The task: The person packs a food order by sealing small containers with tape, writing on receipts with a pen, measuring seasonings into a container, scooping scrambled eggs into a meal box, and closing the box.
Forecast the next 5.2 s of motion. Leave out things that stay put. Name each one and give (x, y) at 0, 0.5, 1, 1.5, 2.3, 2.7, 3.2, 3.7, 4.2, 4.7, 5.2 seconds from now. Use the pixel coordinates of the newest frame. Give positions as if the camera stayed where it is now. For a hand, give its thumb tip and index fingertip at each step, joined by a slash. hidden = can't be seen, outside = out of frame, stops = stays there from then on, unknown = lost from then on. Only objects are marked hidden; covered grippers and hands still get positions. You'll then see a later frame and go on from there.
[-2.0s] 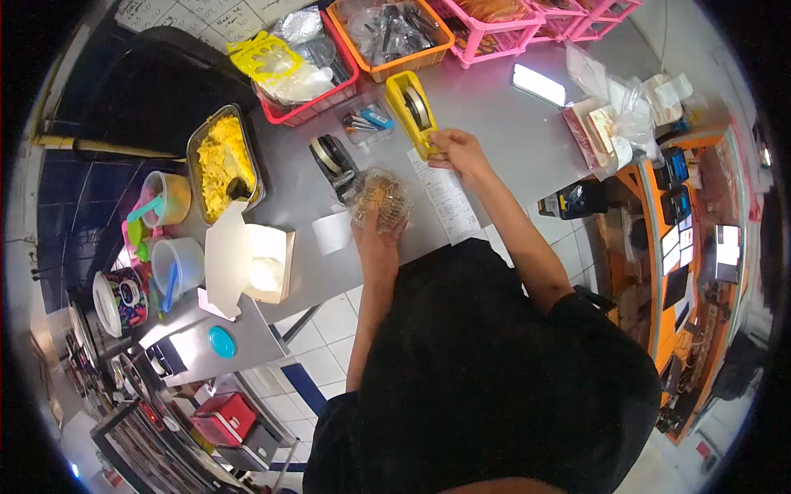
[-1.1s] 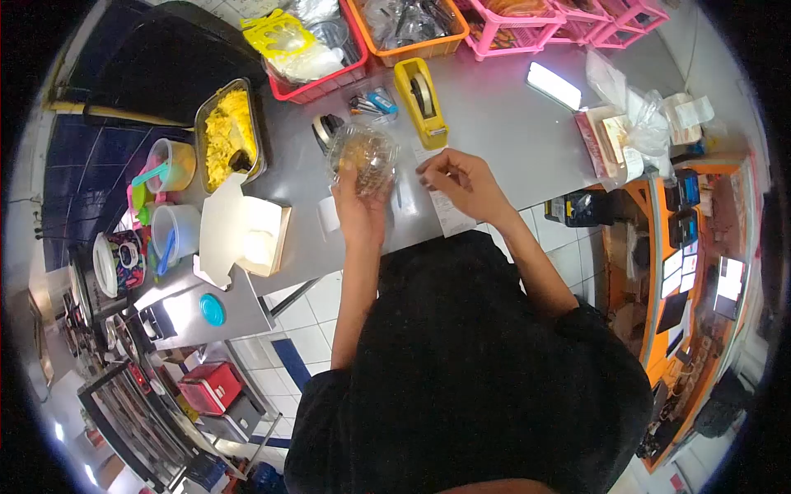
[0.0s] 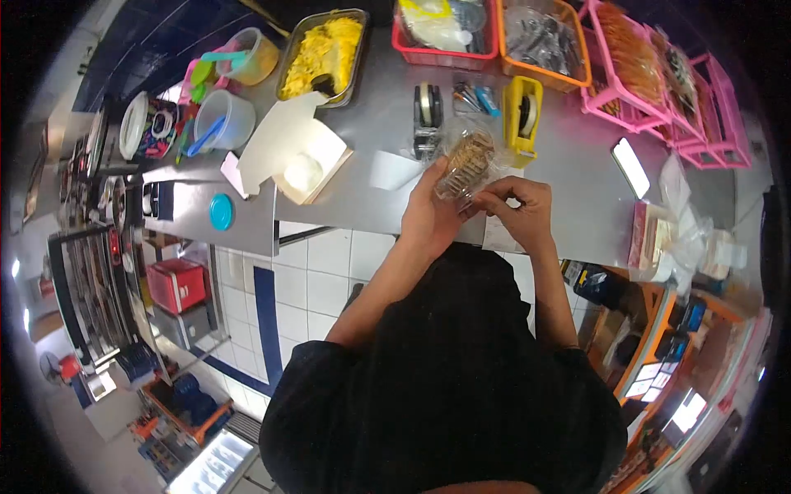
clear plastic food container: (466, 164) (390, 157) (310, 161) (325, 158) (386, 124) stops
curled white paper receipt: (393, 170) (393, 170) (393, 170) (393, 170) (385, 160) (389, 162) (411, 183) (409, 183) (411, 183) (411, 178) (412, 176)
strip of clear tape: (476, 191) (386, 175) hidden hidden hidden hidden hidden hidden hidden hidden hidden
left hand: (439, 159)/(467, 154) (344, 159)/(379, 150) (287, 161)/(283, 159) (307, 156)/(296, 155) (372, 119)/(349, 109) (366, 131)/(350, 107) (395, 212)/(404, 203) (389, 217)/(403, 205) (399, 217)/(406, 201) stops
right hand: (478, 197)/(480, 191) (382, 180)/(398, 177) (331, 136)/(338, 126) (346, 144)/(352, 142) (407, 173)/(411, 154) (411, 182)/(414, 159) (427, 197)/(428, 197) (428, 202)/(428, 198) (452, 126)/(456, 132) (461, 29)/(462, 27) (418, 5)/outside

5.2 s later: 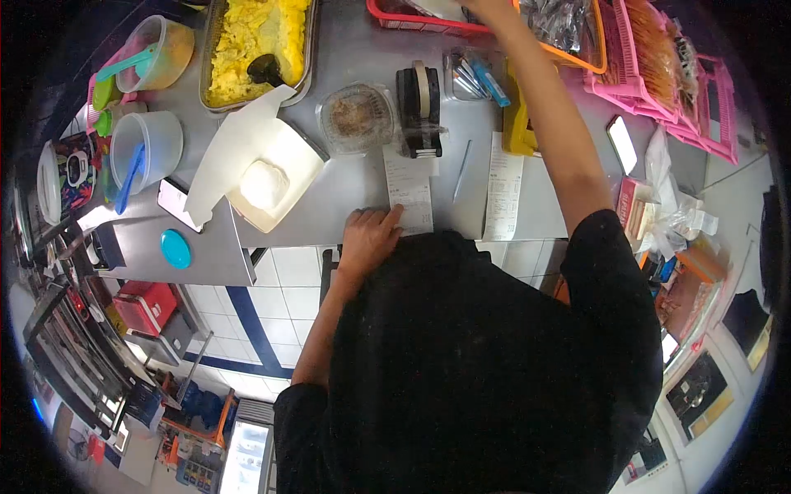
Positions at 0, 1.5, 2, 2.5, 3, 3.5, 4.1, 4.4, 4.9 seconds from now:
white and yellow paper meal box: (266, 173) (266, 173) (266, 173) (266, 173) (269, 171) (261, 182) (246, 176) (227, 182) (197, 185)
black serving spoon: (266, 70) (266, 70) (266, 70) (266, 70) (266, 70) (266, 70) (266, 67) (257, 40) (240, 63)
curled white paper receipt: (409, 189) hidden hidden (402, 189) (397, 194) (363, 171) stops
small dark seasoning sachet: hidden hidden hidden hidden (260, 218) (233, 209) (219, 223) stops

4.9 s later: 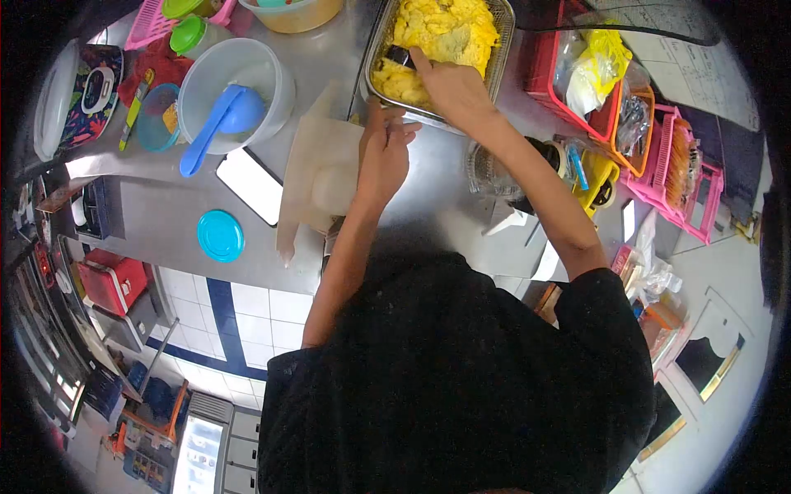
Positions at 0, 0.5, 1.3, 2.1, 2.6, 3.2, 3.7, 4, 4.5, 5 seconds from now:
white and yellow paper meal box: (326, 175) (326, 175) (326, 175) (331, 179) (337, 175) (342, 183) (340, 185) (346, 189) (387, 231) (391, 230)
black serving spoon: (400, 57) (400, 77) (422, 75) (358, 139) (387, 100) (434, 68) stops
curled white paper receipt: (506, 220) (506, 220) (506, 220) (506, 220) (506, 220) (506, 220) (508, 226) (503, 236) stops
portion of scrambled eggs: hidden hidden (397, 79) (351, 153) (423, 225) stops
left hand: (394, 120)/(383, 99) (396, 115)/(397, 96) (400, 113)/(392, 90) (350, 243)/(352, 228) (344, 241)/(344, 225) (357, 254)/(353, 243) (371, 243)/(370, 231) (367, 250)/(373, 233) (384, 291)/(394, 278) (373, 282)/(385, 268)
right hand: (430, 81)/(417, 49) (420, 96)/(418, 70) (411, 76)/(432, 86) (386, 164)/(374, 128) (415, 133)/(400, 93) (407, 170)/(408, 166) (501, 252)/(506, 247) (501, 266)/(508, 254) (501, 272)/(506, 258) (498, 274)/(503, 259)

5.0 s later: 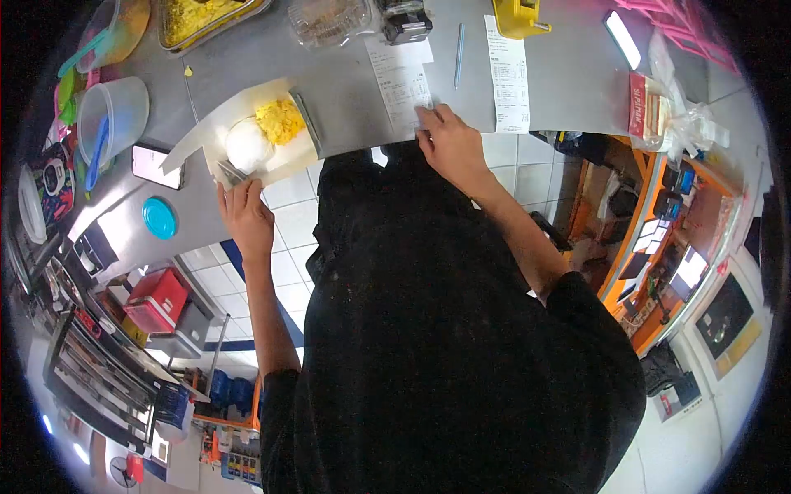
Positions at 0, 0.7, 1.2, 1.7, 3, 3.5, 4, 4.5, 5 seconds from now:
light blue pen: (459, 56) (459, 56) (459, 56) (459, 56) (459, 56) (459, 56) (461, 45) (500, 97) (457, 106)
curled white paper receipt: (402, 84) (425, 71) (431, 64) (398, 58) (350, 63) (350, 63) (350, 63) (376, 65) (400, 79)
orange sauce packet: hidden hidden hidden (345, 135) (288, 143) stops
left hand: (256, 198)/(258, 179) (439, 139)/(432, 120) (452, 137)/(441, 111) (415, 150)/(415, 128) (184, 143)/(186, 131) (170, 119)/(185, 108) (269, 157)/(241, 119) (381, 106)/(357, 85) (395, 141)/(402, 127)
right hand: (421, 134)/(419, 111) (659, 7)/(659, 5) unknown

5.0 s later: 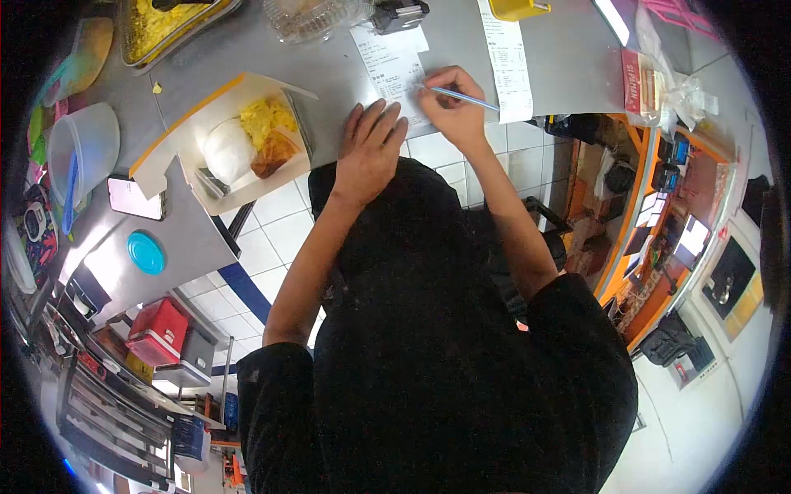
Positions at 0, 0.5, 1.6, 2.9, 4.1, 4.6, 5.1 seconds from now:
white and yellow paper meal box: (240, 144) (240, 144) (240, 144) (242, 156) (268, 153) (270, 141) (276, 129)
light blue pen: (460, 96) (453, 97) (454, 103) (457, 40) stops
curled white paper receipt: (394, 72) (395, 73) (393, 72) (347, 54) stops
left hand: (396, 141)/(402, 124) (393, 140)/(400, 125) (393, 141)/(403, 122) (155, 171)/(157, 147) (200, 187)/(195, 160) (229, 201)/(222, 137) (245, 190)/(239, 135)
right hand: (421, 91)/(430, 85) (418, 95)/(430, 92) (419, 102)/(431, 100) (266, 87)/(282, 90) (298, 135)/(291, 113) (305, 161)/(318, 135) (284, 167)/(318, 121)

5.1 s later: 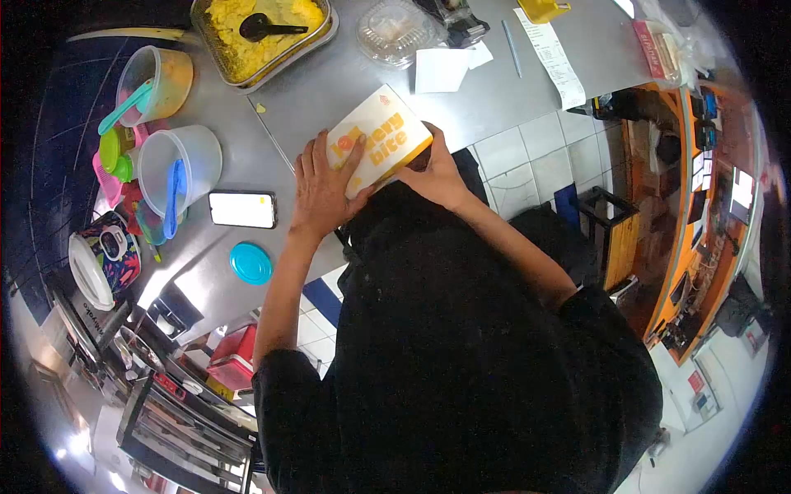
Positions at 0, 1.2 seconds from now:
left hand: (368, 186)/(363, 137) (384, 177)/(384, 132)
right hand: (399, 166)/(421, 126) (428, 131)/(423, 125)

